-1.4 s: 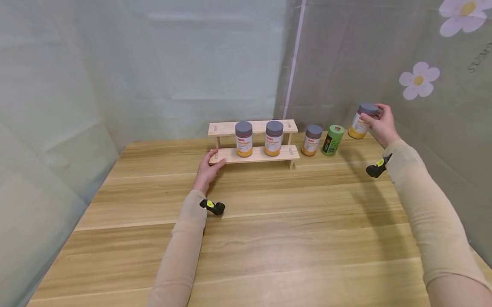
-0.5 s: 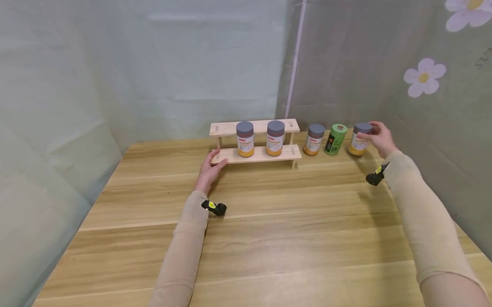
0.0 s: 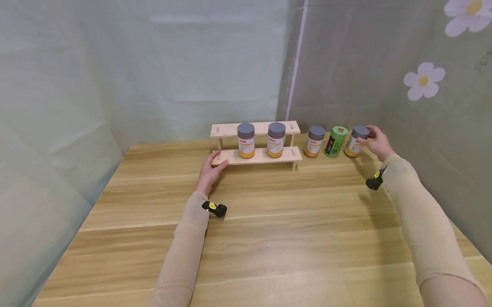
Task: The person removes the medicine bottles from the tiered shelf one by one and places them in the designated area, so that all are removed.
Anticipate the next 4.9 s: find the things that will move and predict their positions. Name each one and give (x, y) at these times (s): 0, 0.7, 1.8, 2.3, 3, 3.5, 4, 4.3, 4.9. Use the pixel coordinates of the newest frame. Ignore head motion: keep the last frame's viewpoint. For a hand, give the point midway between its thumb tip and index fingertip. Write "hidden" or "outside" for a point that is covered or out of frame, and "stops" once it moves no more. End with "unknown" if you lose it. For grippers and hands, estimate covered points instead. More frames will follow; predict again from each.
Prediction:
right hand: (354, 130) (356, 130) (352, 124) (315, 137) (292, 141) (276, 138) (271, 134) stops

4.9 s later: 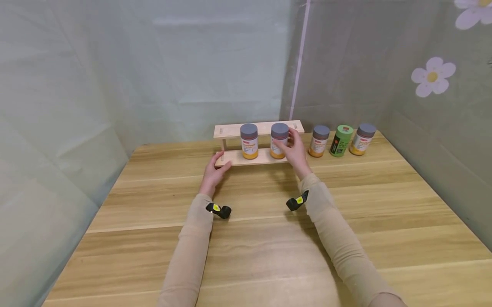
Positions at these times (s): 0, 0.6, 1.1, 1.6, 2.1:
gray-capped medicine bottle with white and orange label: (279, 141) (283, 140) (289, 140) (302, 140) (312, 139)
right hand: (272, 133) (277, 131) (283, 132) (297, 131) (307, 131)

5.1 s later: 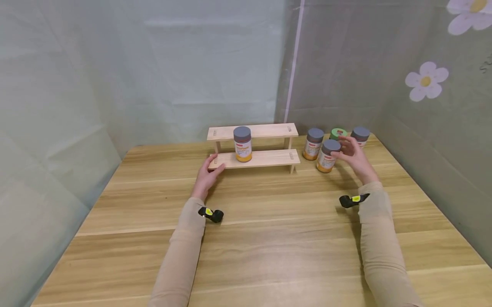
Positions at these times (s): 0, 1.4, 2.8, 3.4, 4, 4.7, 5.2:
right hand: (328, 142) (313, 134) (272, 141) (257, 143) (248, 142) (239, 141) (237, 140)

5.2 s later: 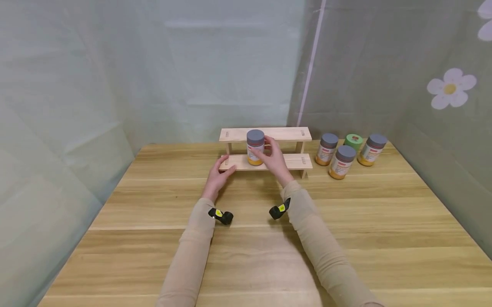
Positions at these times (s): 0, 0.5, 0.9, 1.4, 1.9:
gray-capped medicine bottle with white and orange label: (255, 148) (255, 149) (257, 150) (270, 145) (276, 149)
right hand: (249, 142) (248, 142) (249, 142) (262, 137) (268, 142)

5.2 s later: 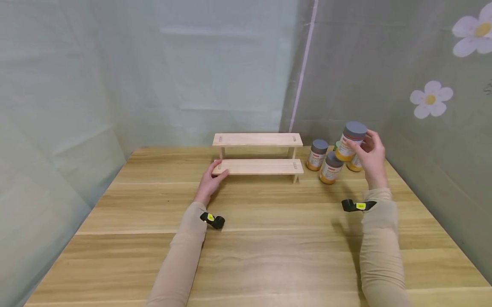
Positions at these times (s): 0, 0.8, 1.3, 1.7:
gray-capped medicine bottle with white and orange label: (350, 142) (364, 149) (359, 158) (354, 164)
right hand: (346, 134) (360, 142) (355, 150) (351, 156)

